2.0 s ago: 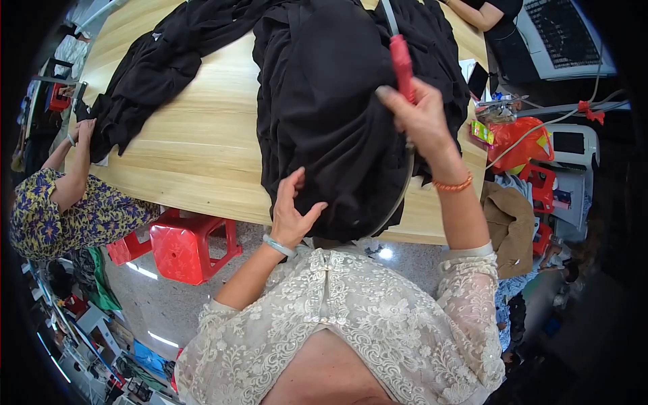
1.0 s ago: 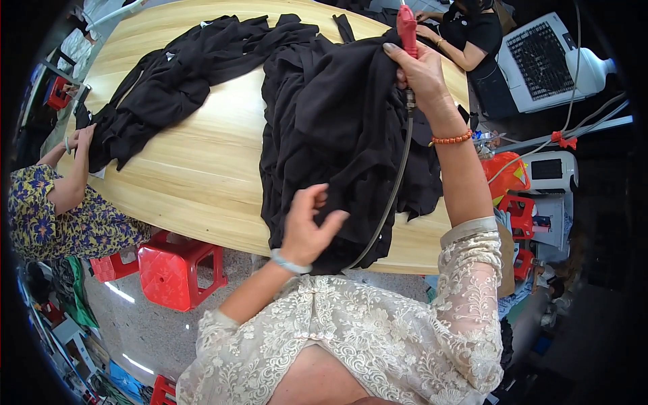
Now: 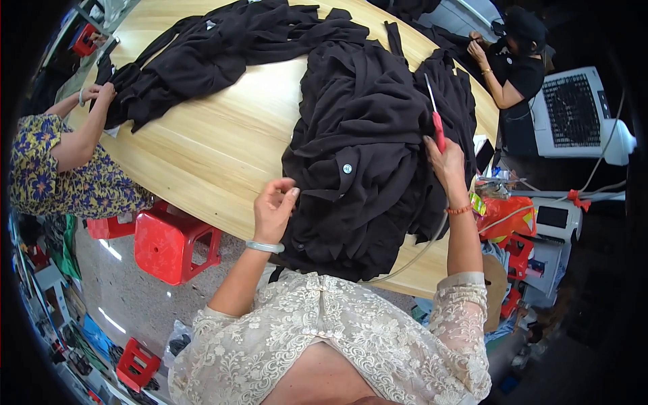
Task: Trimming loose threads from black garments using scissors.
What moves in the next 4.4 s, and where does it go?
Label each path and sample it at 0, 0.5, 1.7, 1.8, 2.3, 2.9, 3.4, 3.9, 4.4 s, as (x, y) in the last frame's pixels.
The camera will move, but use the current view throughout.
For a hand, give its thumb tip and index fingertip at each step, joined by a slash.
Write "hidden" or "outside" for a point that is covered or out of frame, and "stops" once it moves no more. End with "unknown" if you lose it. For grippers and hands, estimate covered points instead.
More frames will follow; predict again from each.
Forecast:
red air blow gun with metal nozzle: (437, 124) (438, 173) (401, 228) (400, 231) (398, 238) (393, 243) (432, 225) (421, 213) (429, 233)
black garment: (359, 137) (357, 124) (364, 133) (366, 135) (367, 135) (367, 134) (303, 38) (144, 53) (144, 53)
black garment: hidden hidden hidden hidden hidden hidden (335, 195) (335, 195) (357, 158)
left hand: (295, 191)/(293, 184) (310, 146)/(315, 150) (347, 184)/(343, 178) (346, 179)/(345, 177) (346, 186)/(342, 185) (335, 188)/(334, 185) outside (278, 195)/(275, 167) (337, 206)/(339, 204)
right hand: (427, 138)/(434, 150) (430, 194)/(443, 192) (399, 242)/(406, 229) (399, 246)/(406, 233) (396, 257)/(405, 243) (394, 262)/(402, 248) (420, 237)/(428, 225) (412, 225)/(421, 214) (421, 244)/(429, 238)

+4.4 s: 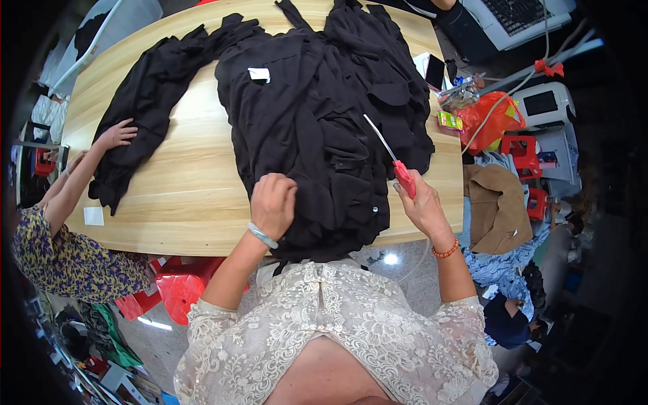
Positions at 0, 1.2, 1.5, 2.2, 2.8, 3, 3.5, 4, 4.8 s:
red air blow gun with metal nozzle: (401, 171) (400, 176) (408, 175) (263, 67) (192, 23) (240, 21) (332, 34) (229, 73) (380, 34)
black garment: (289, 137) (266, 126) (266, 124) (273, 146) (258, 130) (227, 97) (279, 130) (284, 133) (298, 103)
left hand: (294, 189)/(292, 186) (283, 189)/(277, 171) (260, 166)/(220, 140) (288, 219)/(272, 199) (285, 214)/(278, 209) (221, 204)/(213, 201) (288, 232)/(281, 216) (256, 221)/(253, 214) (276, 186)/(270, 180)
right hand: (398, 186)/(403, 176) (399, 190)/(400, 176) (402, 188)/(405, 180) (258, 122)/(284, 88) (189, 59)/(210, 56) outside (329, 64)/(349, 62) (244, 95)/(251, 87) (381, 59)/(391, 58)

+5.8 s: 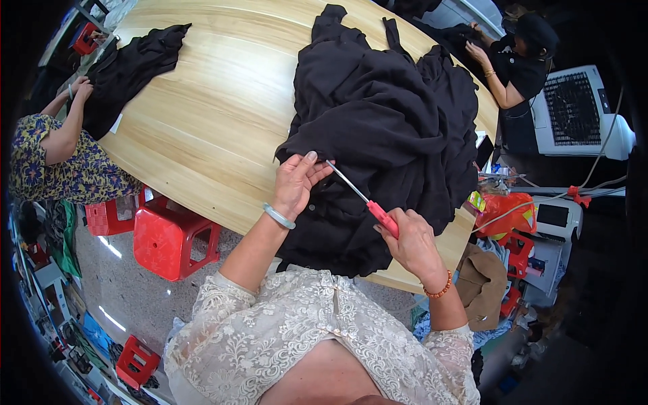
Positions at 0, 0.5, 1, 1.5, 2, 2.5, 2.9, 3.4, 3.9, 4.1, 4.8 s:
red air blow gun with metal nozzle: (377, 211) (385, 212) (378, 236) (380, 235) (392, 232) (387, 221) (389, 205) (405, 203) (404, 218) (389, 190) (426, 180)
black garment: (359, 122) (364, 127) (361, 132) (366, 132) (380, 114) (335, 72) (206, 14) (197, 39) stops
black garment: hidden hidden hidden hidden hidden (322, 187) (322, 187) (329, 123) (328, 118) (338, 119) (355, 129)
left hand: (312, 151)/(316, 156) (324, 194)/(316, 180) (316, 196)/(312, 191) (312, 197)/(313, 193) (337, 150)/(325, 101) (275, 30)/(283, 30) (165, 63)/(156, 59) (308, 209)/(307, 202) (314, 211)/(317, 204) (352, 226)/(354, 220) (300, 138)/(305, 132)
right hand: (379, 229)/(389, 220) (384, 228)/(392, 217) (383, 252)/(390, 240) (382, 254)/(391, 243) (388, 245)/(396, 237) (383, 235)/(393, 229) (381, 217)/(392, 214) (392, 211)/(398, 224) (393, 229)/(398, 232) (372, 216)/(376, 207) (402, 200)/(408, 195)

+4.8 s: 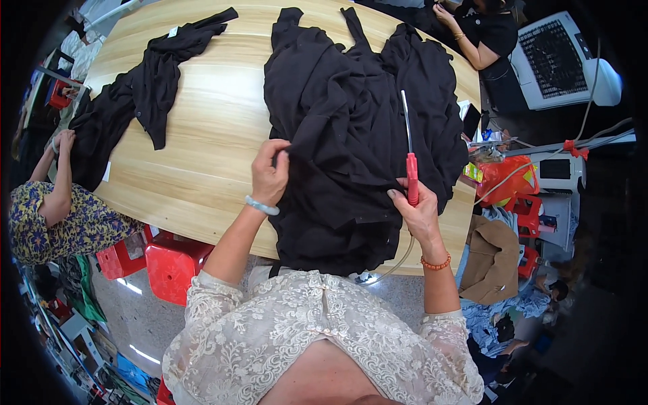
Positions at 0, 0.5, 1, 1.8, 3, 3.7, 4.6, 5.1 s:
red air blow gun with metal nozzle: (412, 167) (356, 192) (354, 202) (369, 249) (383, 246) (375, 248) (372, 203) (324, 221)
black garment: (329, 132) (312, 142) (303, 152) (291, 150) (289, 141) (282, 142) (198, 78) (198, 78)
left hand: (280, 151)/(282, 144) (242, 204)/(244, 205) (311, 207)/(308, 212) (295, 206)/(297, 203) (316, 208)/(312, 206) (309, 215)/(307, 212) (315, 241)/(311, 212) (299, 205)/(309, 200)
right hand: (391, 192)/(396, 185) (353, 217)/(366, 205) (353, 220)/(360, 206) (376, 263)/(382, 251) (386, 258)/(392, 247) (378, 265)/(389, 255) (366, 228)/(378, 226) (322, 264)/(329, 254)

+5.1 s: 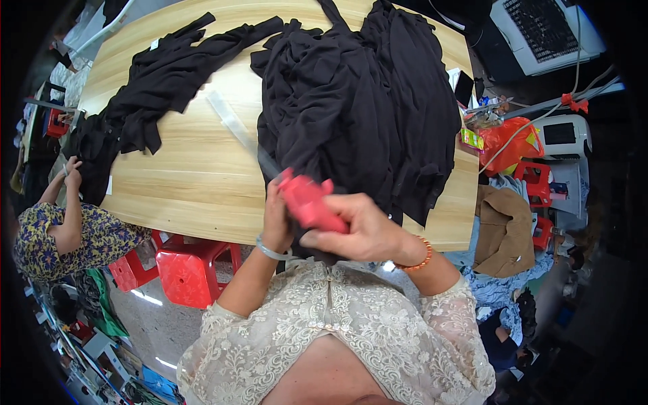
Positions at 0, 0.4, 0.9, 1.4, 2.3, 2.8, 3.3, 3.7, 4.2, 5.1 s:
red air blow gun with metal nozzle: (304, 197) (315, 195) (389, 146) (321, 121) (325, 184) (372, 206) (399, 216) (384, 250) (383, 242) (358, 235)
black garment: (314, 132) (290, 150) (306, 147) (304, 159) (290, 147) (294, 169) (294, 168) (289, 170) (285, 161) (287, 140)
left hand: (288, 189)/(299, 184) (229, 163)/(240, 157) (341, 234)/(338, 217) (282, 212)/(281, 206) (271, 216)/(263, 199) (324, 234)/(328, 232) (329, 237)/(327, 227) (315, 234)/(314, 230) (282, 221)/(298, 220) (279, 198)/(280, 202)
right hand: (307, 242)/(314, 232) (321, 230)/(323, 225) (369, 178)/(381, 157) (319, 150)/(336, 145) (331, 208)/(336, 198) (362, 237)/(373, 241) (394, 226)/(399, 213) (398, 256)/(398, 247) (391, 249)/(386, 237) (371, 241)/(362, 231)

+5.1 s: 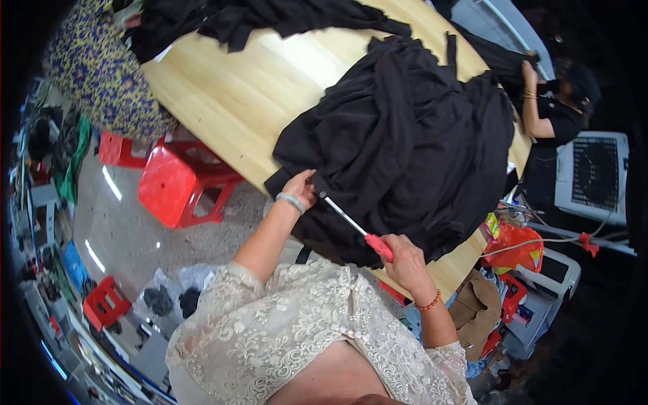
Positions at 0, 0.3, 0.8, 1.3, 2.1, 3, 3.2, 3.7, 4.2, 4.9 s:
red air blow gun with metal nozzle: (375, 242) (376, 237) (368, 225) (370, 222) (424, 232) (423, 235) (419, 228) (433, 204) (422, 173) (465, 210)
black garment: (349, 127) (352, 129) (346, 130) (349, 121) (320, 30) stops
black garment: hidden hidden hidden hidden (394, 155) (371, 147) (375, 134) (388, 146) (380, 162) (396, 142)
left hand: (311, 169)/(311, 174) (293, 163)/(298, 175) (302, 174)/(307, 186) (306, 161)/(318, 171) (330, 179)/(337, 160) (284, 93)/(287, 86) (270, 106)/(272, 100) (344, 253)/(347, 252) (342, 188)/(355, 171) (300, 106)/(304, 95)
right hand: (382, 254)/(381, 240) (382, 248)/(383, 236) (372, 243)/(381, 236) (374, 236)/(380, 226) (411, 234)/(411, 248) (415, 237)/(409, 239) (411, 230)/(405, 233) (415, 207)/(414, 209) (405, 187)/(418, 188) (450, 215)/(453, 219)

